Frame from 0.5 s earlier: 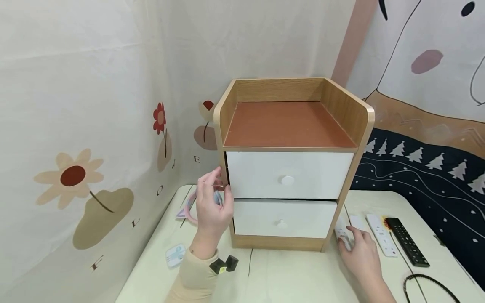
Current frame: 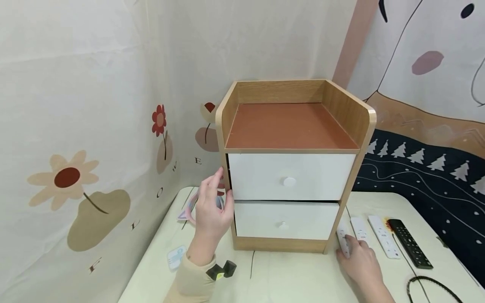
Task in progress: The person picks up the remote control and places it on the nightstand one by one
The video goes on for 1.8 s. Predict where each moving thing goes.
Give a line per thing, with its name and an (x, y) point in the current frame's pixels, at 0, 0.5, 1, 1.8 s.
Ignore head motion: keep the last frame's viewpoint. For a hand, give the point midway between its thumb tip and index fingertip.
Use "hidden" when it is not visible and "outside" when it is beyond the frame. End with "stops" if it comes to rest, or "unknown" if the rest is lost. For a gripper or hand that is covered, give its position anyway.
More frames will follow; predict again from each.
white remote control: (343, 238) (344, 237) (354, 218) (393, 167)
right hand: (337, 243) (340, 243) (348, 228) (386, 185)

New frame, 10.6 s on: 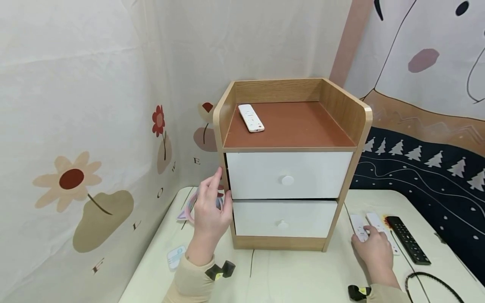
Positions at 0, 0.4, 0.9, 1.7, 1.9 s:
white remote control: (359, 228) (361, 226) (364, 204) (385, 141) (392, 129)
right hand: (357, 233) (356, 228) (357, 207) (380, 147) (388, 135)

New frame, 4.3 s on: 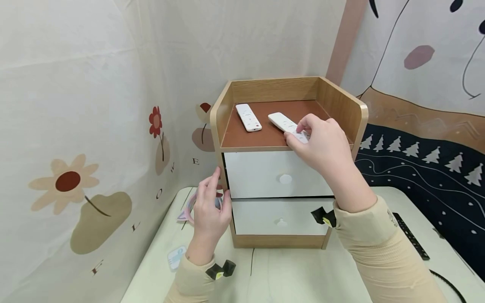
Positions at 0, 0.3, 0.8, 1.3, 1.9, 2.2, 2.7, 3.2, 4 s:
white remote control: (289, 127) (281, 125) (271, 122) stops
right hand: (287, 134) (278, 133) (268, 131) (266, 130) (269, 126) (282, 121) (316, 127) (378, 158) (380, 206)

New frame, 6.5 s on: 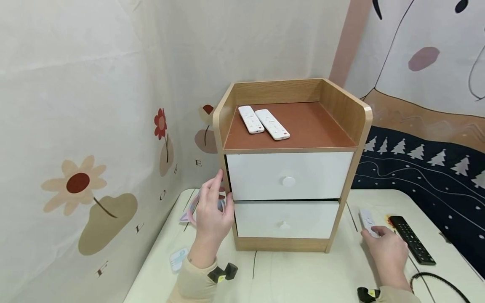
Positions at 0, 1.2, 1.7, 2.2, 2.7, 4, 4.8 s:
white remote control: (369, 224) (370, 169) (380, 144) (392, 110) (348, 114) (295, 129) (285, 123)
right hand: (365, 231) (365, 177) (376, 152) (391, 122) (349, 127) (292, 139) (279, 132)

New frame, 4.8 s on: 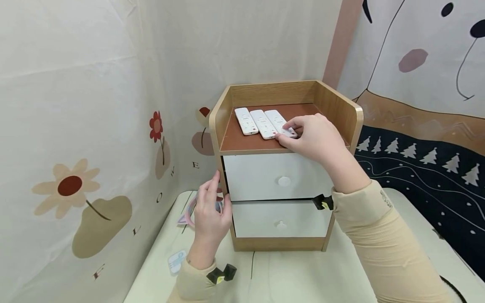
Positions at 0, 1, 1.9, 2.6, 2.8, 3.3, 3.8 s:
right hand: (275, 133) (275, 130) (285, 130) (347, 151) (363, 159) (375, 179) (384, 200)

